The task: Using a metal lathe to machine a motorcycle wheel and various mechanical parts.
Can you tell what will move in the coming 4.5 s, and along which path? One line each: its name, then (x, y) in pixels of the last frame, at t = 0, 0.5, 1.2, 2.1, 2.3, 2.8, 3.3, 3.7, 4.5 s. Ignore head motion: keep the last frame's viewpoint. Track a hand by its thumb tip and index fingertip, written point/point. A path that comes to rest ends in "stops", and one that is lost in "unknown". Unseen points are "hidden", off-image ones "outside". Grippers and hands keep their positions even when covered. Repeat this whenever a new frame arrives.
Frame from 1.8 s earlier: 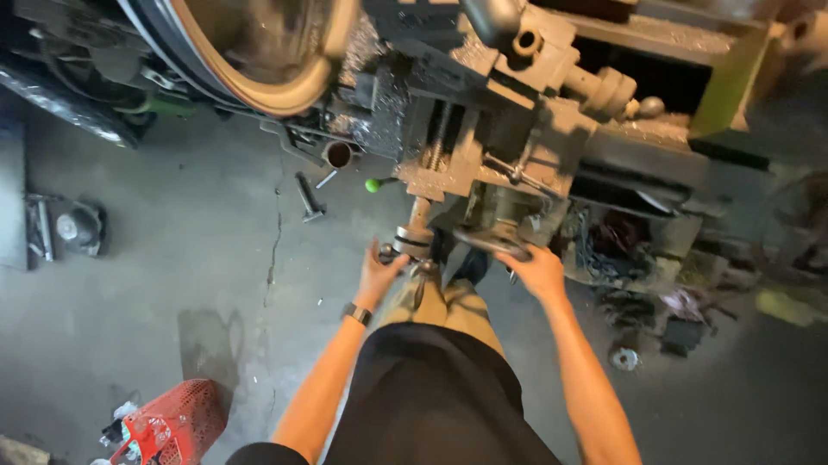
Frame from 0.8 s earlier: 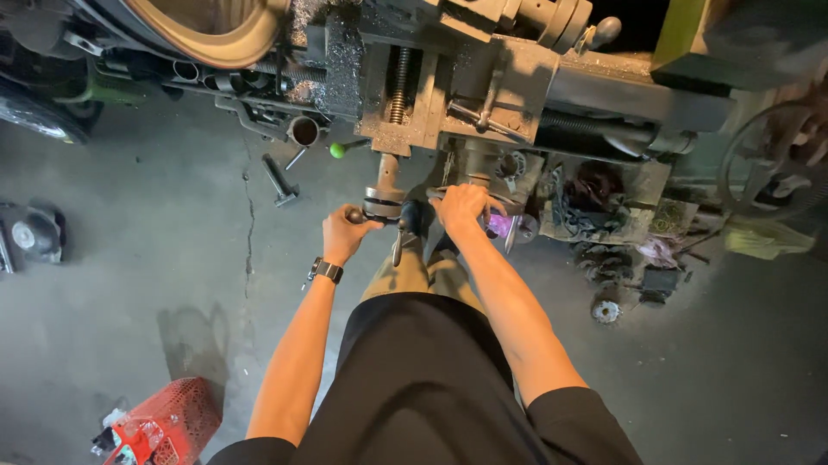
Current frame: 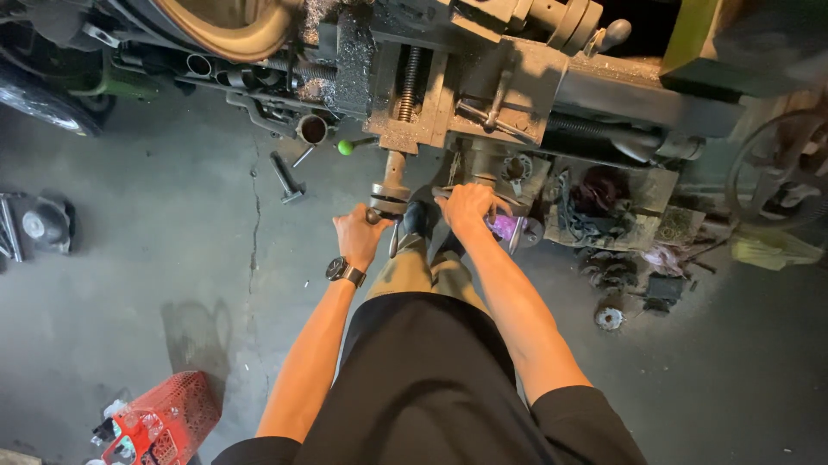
large metal carriage handwheel: (480, 198) (476, 199) (476, 200) (475, 199) (477, 198) (477, 200) (477, 208) (461, 204) (461, 204)
left hand: (394, 221)/(373, 220) (383, 205)/(395, 206) (392, 208)/(392, 210) (400, 208)/(376, 212) (403, 208)/(372, 210) (409, 220)/(370, 204) (376, 228)/(375, 225) (304, 210)/(306, 211) (135, 102)/(169, 112)
right hand: (435, 199)/(467, 202) (432, 200)/(464, 201) (431, 201)/(464, 201) (432, 201)/(464, 203) (432, 201)/(464, 203) (432, 203)/(461, 204) (448, 206)/(478, 205) (393, 213)/(407, 196) (235, 95)/(247, 82)

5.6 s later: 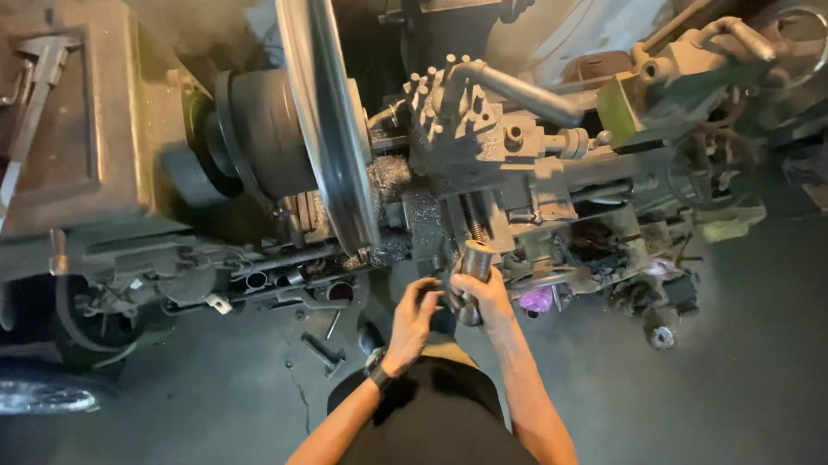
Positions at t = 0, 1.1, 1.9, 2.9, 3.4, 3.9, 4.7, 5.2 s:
brownish metal cylinder with a bore: (474, 271) (471, 245) (462, 233) (440, 246) (447, 245) stops
spoked alloy motorcycle wheel: (334, 123) (334, 123) (334, 123) (334, 123) (325, 116) (312, 117) stops
left hand: (429, 292)/(431, 282) (465, 286)/(455, 271) (456, 268)/(444, 264) (380, 129)/(375, 121) (284, 27)/(269, 22) (241, 12)/(244, 37) (264, 159)/(276, 167) (264, 87)/(262, 120)
right hand: (453, 283)/(457, 282) (453, 246)/(454, 243) (448, 231)/(443, 231) (424, 240)/(419, 239) (426, 239)/(422, 238) (432, 242)/(430, 240) (423, 249)/(422, 248) (429, 246)/(428, 248)

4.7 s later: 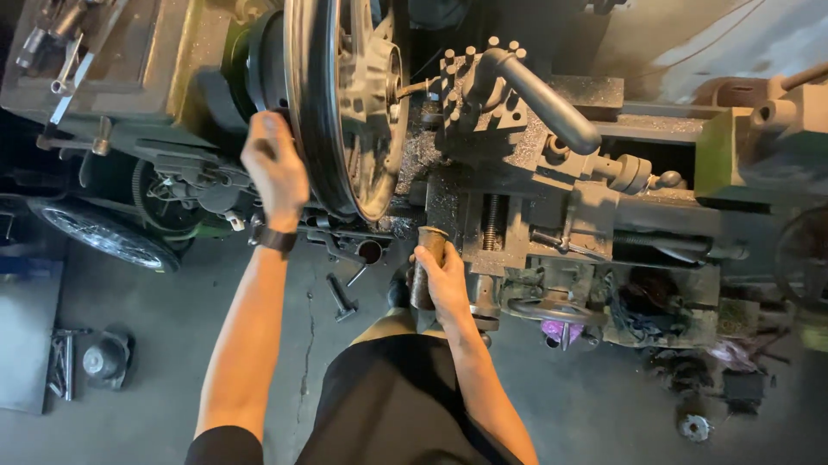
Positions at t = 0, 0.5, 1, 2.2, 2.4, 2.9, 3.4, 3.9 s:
brownish metal cylinder with a bore: (428, 265) (435, 261) (450, 227) outside (233, 22) (344, 209) (339, 183) (331, 164)
spoked alloy motorcycle wheel: (349, 88) (351, 87) (390, 71) (390, 71) (390, 71) (390, 71) (390, 71) (375, 96)
left hand: (270, 116)/(287, 126) (294, 42)/(289, 76) (284, 142)/(313, 151) (347, 126)/(364, 115) (353, 141)/(366, 131) (360, 230)/(356, 226) (348, 202)/(328, 198) (260, 214)/(268, 224)
right hand: (418, 249)/(421, 247) (427, 248)/(428, 249) (455, 223)/(469, 212) outside (228, 30)/(232, 22) (295, 214)/(309, 206) (365, 251)/(366, 248) outside/(388, 8)

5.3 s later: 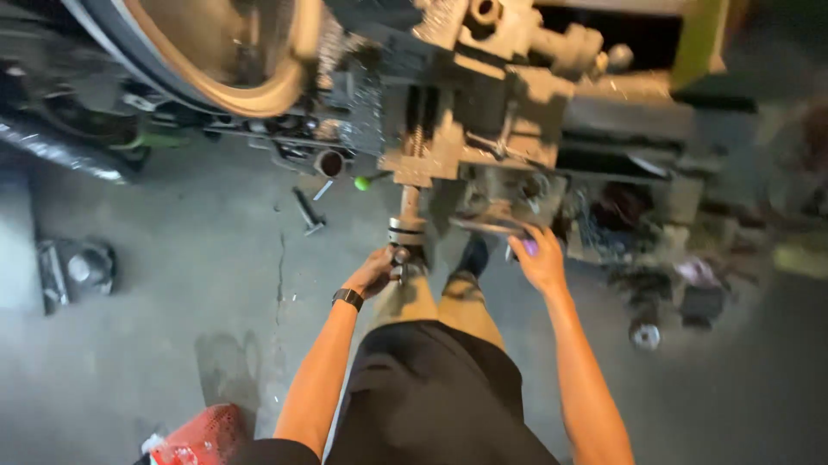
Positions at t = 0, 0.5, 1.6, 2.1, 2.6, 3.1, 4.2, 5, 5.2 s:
left hand: (388, 241)/(402, 246) (399, 253)/(376, 248) (397, 256)/(391, 250) (399, 253)/(384, 250) (401, 251)/(382, 246) (401, 251)/(386, 249) (401, 249)/(390, 247) (405, 234)/(397, 236) (406, 234)/(396, 236)
right hand: (512, 238)/(525, 225) (512, 234)/(530, 214) (444, 226)/(473, 227) stops

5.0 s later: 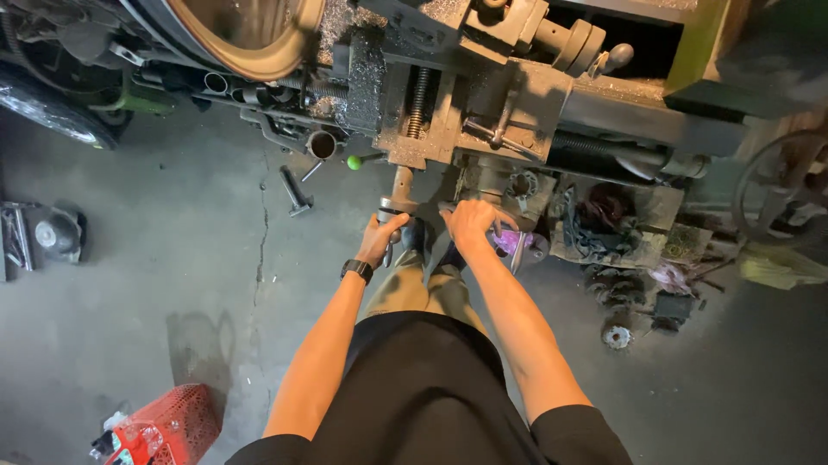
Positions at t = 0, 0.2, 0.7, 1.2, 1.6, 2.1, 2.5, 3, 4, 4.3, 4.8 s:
brownish metal cylinder with a bore: hidden hidden hidden hidden hidden hidden hidden hidden (293, 72) (301, 94) (318, 142)
large metal carriage handwheel: (484, 214) (484, 214) (483, 214) (483, 214) (483, 215) (484, 216) (482, 218) (467, 216) stops
left hand: (404, 216)/(395, 218) (405, 216)/(395, 219) (408, 218)/(391, 219) (413, 218)/(388, 219) (417, 219)/(380, 217) (418, 220)/(378, 216) (405, 256)/(385, 243) (353, 229)/(340, 218) (302, 83)/(280, 75) (303, 105)/(297, 104) (275, 162)/(280, 123)
right hand: (440, 213)/(470, 219) (440, 213)/(470, 220) (440, 213)/(470, 221) (440, 213)/(470, 222) (440, 214)/(471, 221) (440, 216)/(471, 222) (439, 214)/(471, 219) (445, 236)/(469, 224) (228, 165)/(237, 159) (256, 185)/(270, 184) (338, 154)/(326, 154)

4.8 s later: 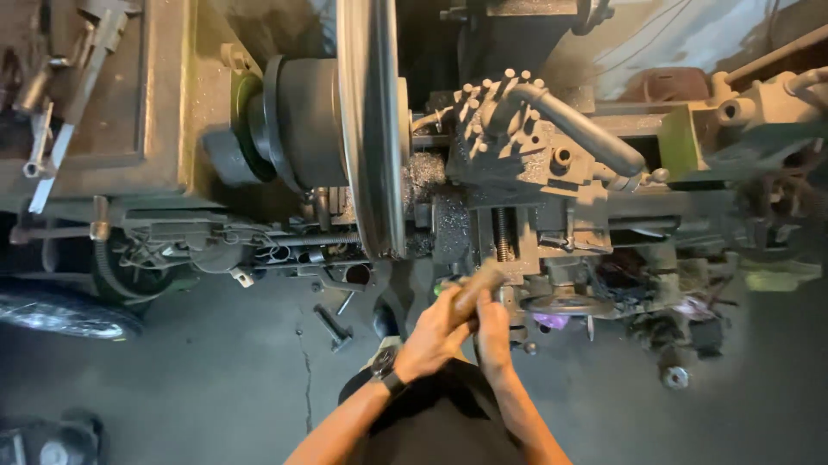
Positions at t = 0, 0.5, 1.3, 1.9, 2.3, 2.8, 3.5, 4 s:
brownish metal cylinder with a bore: (475, 292) (495, 279) (433, 270) (438, 261) (451, 266) (465, 270) (486, 280) (491, 288)
spoked alloy motorcycle wheel: (375, 119) (375, 119) (384, 124) (392, 122) (385, 111) (375, 122) stops
left hand: (468, 325)/(457, 289) (438, 319)/(448, 302) (291, 69)/(280, 46) (308, 54)/(294, 62) (304, 52)/(288, 53) (335, 22)/(319, 24) (377, 254)/(379, 243) (269, 59)/(273, 71)
right hand: (480, 295)/(460, 295) (479, 282)/(477, 272) (410, 281)/(412, 265) (414, 268)/(418, 257) (427, 270)/(431, 263) (441, 277)/(448, 270) (466, 286)/(471, 281) (473, 295)/(475, 293)

